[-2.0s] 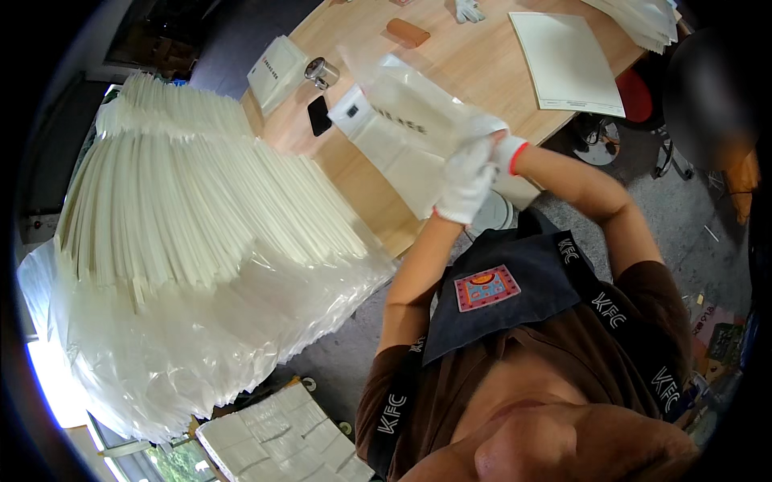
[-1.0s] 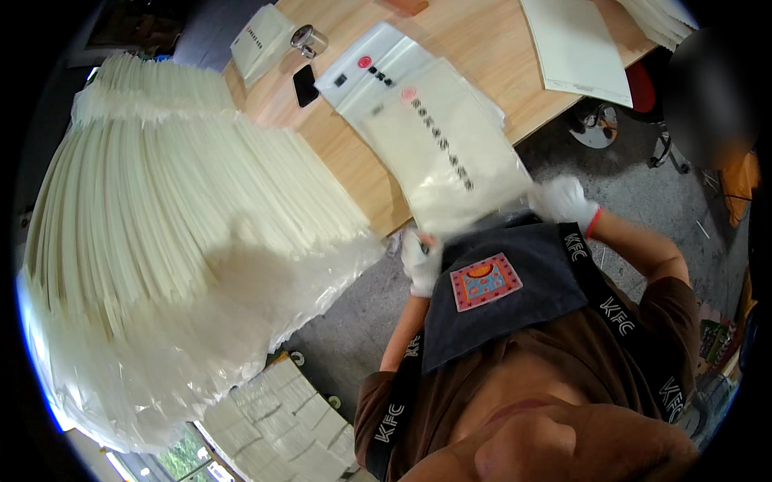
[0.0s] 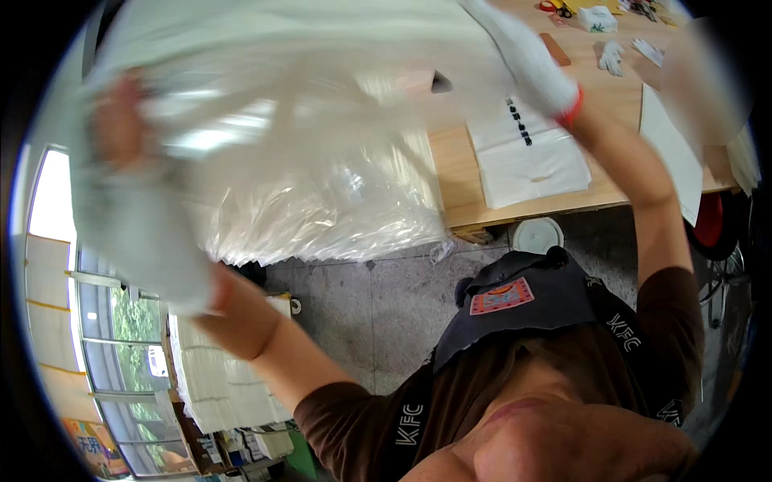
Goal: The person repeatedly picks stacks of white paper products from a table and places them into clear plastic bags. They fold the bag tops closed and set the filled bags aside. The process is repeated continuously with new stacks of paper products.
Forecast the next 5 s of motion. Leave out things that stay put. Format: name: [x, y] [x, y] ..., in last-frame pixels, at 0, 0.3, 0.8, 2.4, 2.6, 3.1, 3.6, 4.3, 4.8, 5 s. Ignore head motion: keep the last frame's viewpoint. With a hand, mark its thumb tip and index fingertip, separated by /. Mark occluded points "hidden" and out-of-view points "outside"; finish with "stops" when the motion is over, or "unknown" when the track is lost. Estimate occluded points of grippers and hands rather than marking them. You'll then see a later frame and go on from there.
clear printed plastic bag: [314, 72] [120, 84] hidden hidden hidden hidden hidden hidden hidden hidden
clear printed plastic bag: [525, 139] [525, 139] [525, 139] [548, 111] [559, 119] [572, 142] [578, 150] [544, 93] [537, 133] [540, 131]
white paper booklet: [669, 151] [669, 151] [669, 151] [669, 151] [681, 158] [650, 196] [642, 187] [572, 185] [542, 183] [544, 176]
left hand: [133, 113]/[136, 83] [74, 171]/[78, 168] [459, 254]/[459, 250] [555, 163]/[555, 160] [580, 169]/[582, 170] [598, 185]/[604, 180] [588, 211]/[598, 183] [546, 203]/[556, 199] [553, 209]/[559, 201] [512, 190]/[514, 183]
right hand: [480, 27]/[452, 7] outside/[211, 5] [567, 143]/[565, 160] [638, 198]/[637, 176] [665, 201]/[669, 176] [651, 229]/[654, 216] [634, 205]/[633, 207] [578, 168]/[577, 161] [569, 200]/[577, 173] [592, 193]/[597, 173]

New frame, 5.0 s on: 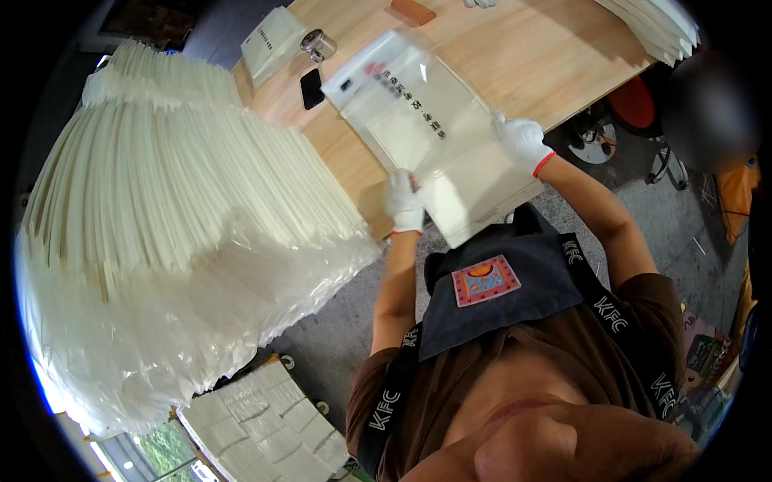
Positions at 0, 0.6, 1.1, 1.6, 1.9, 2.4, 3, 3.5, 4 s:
clear printed plastic bag: [422, 120] [443, 153] [447, 148] [152, 250] hidden hidden hidden hidden hidden
white paper booklet: [449, 157] [442, 146] [443, 136] [117, 172] hidden hidden hidden hidden hidden
tall stack of bagged booklets: [181, 247] [181, 247] [181, 247] [181, 247] [181, 247] [181, 247] [167, 287] [179, 246] [177, 230]
left hand: [424, 181]/[422, 174] [431, 235]/[432, 234] [436, 215]/[436, 224] [71, 410]/[51, 368] unknown
right hand: [505, 140]/[501, 119] [535, 208]/[541, 203] [518, 172]/[516, 174] outside/[250, 9] unknown

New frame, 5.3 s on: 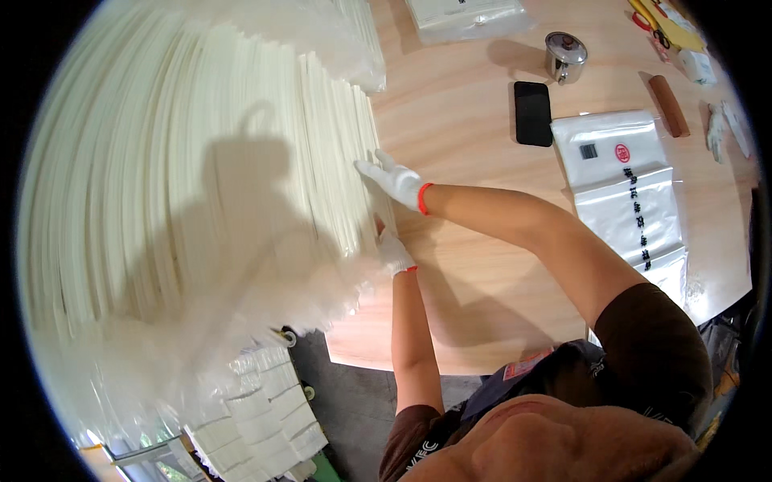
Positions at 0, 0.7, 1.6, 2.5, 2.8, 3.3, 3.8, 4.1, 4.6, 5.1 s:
tall stack of bagged booklets: [199, 205] [212, 162] stops
stainless steel mug: [564, 58] [564, 58] [630, 89] hidden hidden hidden hidden [681, 125] [612, 64] [614, 66]
round steel mug lid: [566, 47] [566, 47] [609, 78] [719, 223] hidden hidden hidden [700, 208] [686, 183] [669, 173]
left hand: [379, 222]/[369, 217] [556, 158]/[542, 141] [618, 108]/[613, 123] unknown
right hand: [361, 167]/[380, 152] [617, 242]/[594, 239] [658, 92]/[653, 72] [727, 217]/[716, 198] unknown

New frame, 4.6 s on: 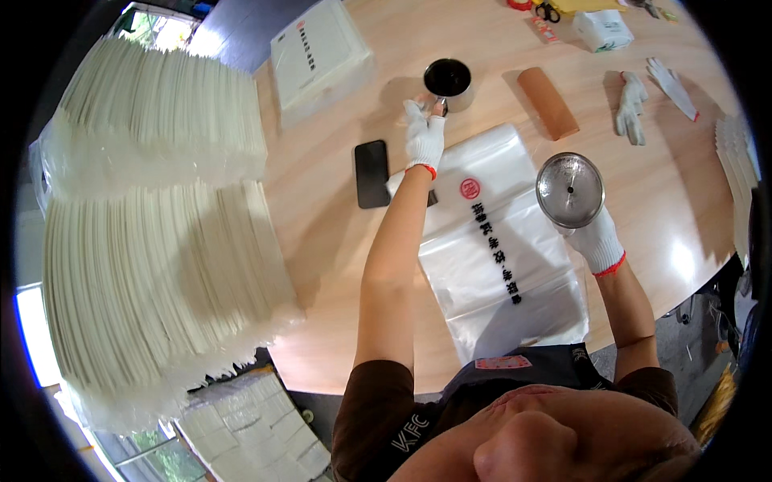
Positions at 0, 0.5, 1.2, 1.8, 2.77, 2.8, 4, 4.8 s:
round steel mug lid: [569, 189] [546, 182] [445, 76] hidden [451, 76] stops
fanned stack of white booklets: [738, 181] [738, 181] [738, 181] [738, 181] [738, 181] [738, 181] [739, 211] [695, 255]
left hand: [438, 108]/[423, 104] [387, 161]/[360, 147] [378, 288]/[353, 274] [374, 301]/[361, 289] [635, 249]/[633, 231] [648, 244]/[645, 228] [706, 163]/[705, 161] [644, 213]/[645, 205]
right hand: [579, 189]/[565, 176] [558, 175]/[538, 169] [441, 65]/[448, 61] [481, 118]/[482, 98] [684, 319]/[682, 307] [692, 313]/[691, 302] [735, 262]/[728, 248] [690, 309]/[689, 295]

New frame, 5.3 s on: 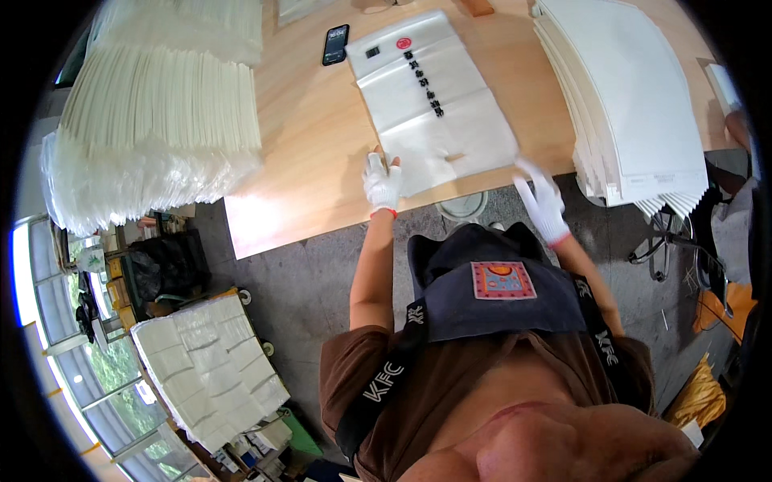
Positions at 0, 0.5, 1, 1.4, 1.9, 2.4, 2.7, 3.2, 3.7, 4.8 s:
clear printed plastic bag: [432, 102] [435, 107] [438, 111] [438, 113] [474, 157] [473, 133] [445, 133] [428, 154] [383, 162] [421, 175]
white paper booklet: [633, 90] [633, 90] [633, 90] [633, 90] [633, 90] [640, 87] [591, 135] [554, 123] [478, 181] [422, 179]
left hand: [398, 160]/[382, 145] [423, 172]/[409, 153] [457, 142]/[455, 145] [411, 82]/[413, 67] [534, 214]/[542, 207] [561, 134]/[563, 124] [535, 123]/[540, 123] [501, 231]/[515, 163] [439, 194]/[456, 165] [392, 253]/[381, 255]
right hand: [519, 182]/[522, 162] [506, 150]/[507, 129] [483, 168]/[482, 170] [495, 161]/[499, 167] [501, 211]/[494, 199] [632, 185]/[634, 164] [565, 232]/[582, 206] [518, 187]/[535, 166] [509, 213]/[518, 212] [498, 248]/[510, 244]

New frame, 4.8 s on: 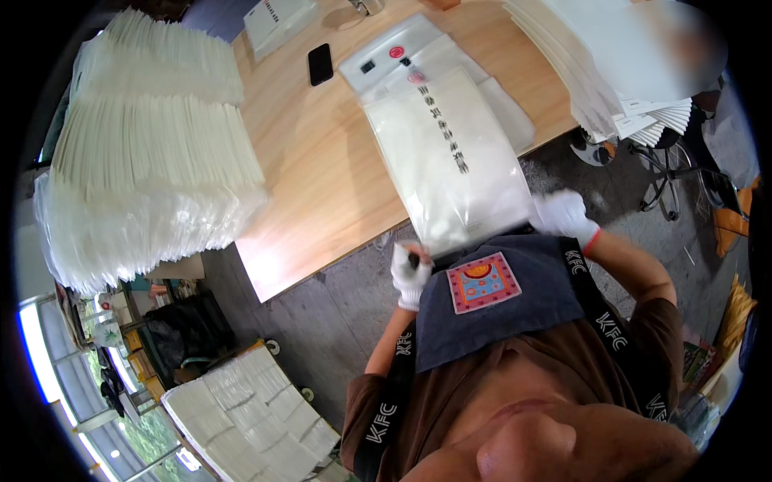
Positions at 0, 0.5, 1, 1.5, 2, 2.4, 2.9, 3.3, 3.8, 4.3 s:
clear printed plastic bag: [449, 157] [445, 154] [328, 180] [332, 185] stops
white paper booklet: [449, 163] [441, 142] [322, 168] [329, 178] stops
clear printed plastic bag: [404, 63] [404, 63] [404, 63] [404, 63] [444, 102] [453, 99] [470, 92] [484, 86] [441, 99] [462, 129]
white paper booklet: [609, 48] [609, 48] [609, 48] [609, 48] [609, 48] [609, 48] [609, 48] [649, 53] [601, 111] [589, 96]
left hand: [431, 251]/[421, 256] [417, 254]/[411, 251] [317, 245]/[323, 241] [371, 189]/[356, 176] [471, 135]/[470, 137] [428, 70]/[426, 67] [530, 127]/[529, 115] [558, 92]/[554, 85] [489, 91]/[498, 95] [448, 74]/[453, 56]
right hand: [533, 218]/[542, 211] [538, 208]/[544, 210] [406, 188]/[404, 189] [433, 219]/[433, 221] [491, 157]/[479, 161] [503, 138]/[501, 133] [522, 152]/[512, 140] [627, 113]/[629, 97] [633, 149]/[635, 115] [592, 176]/[599, 172]

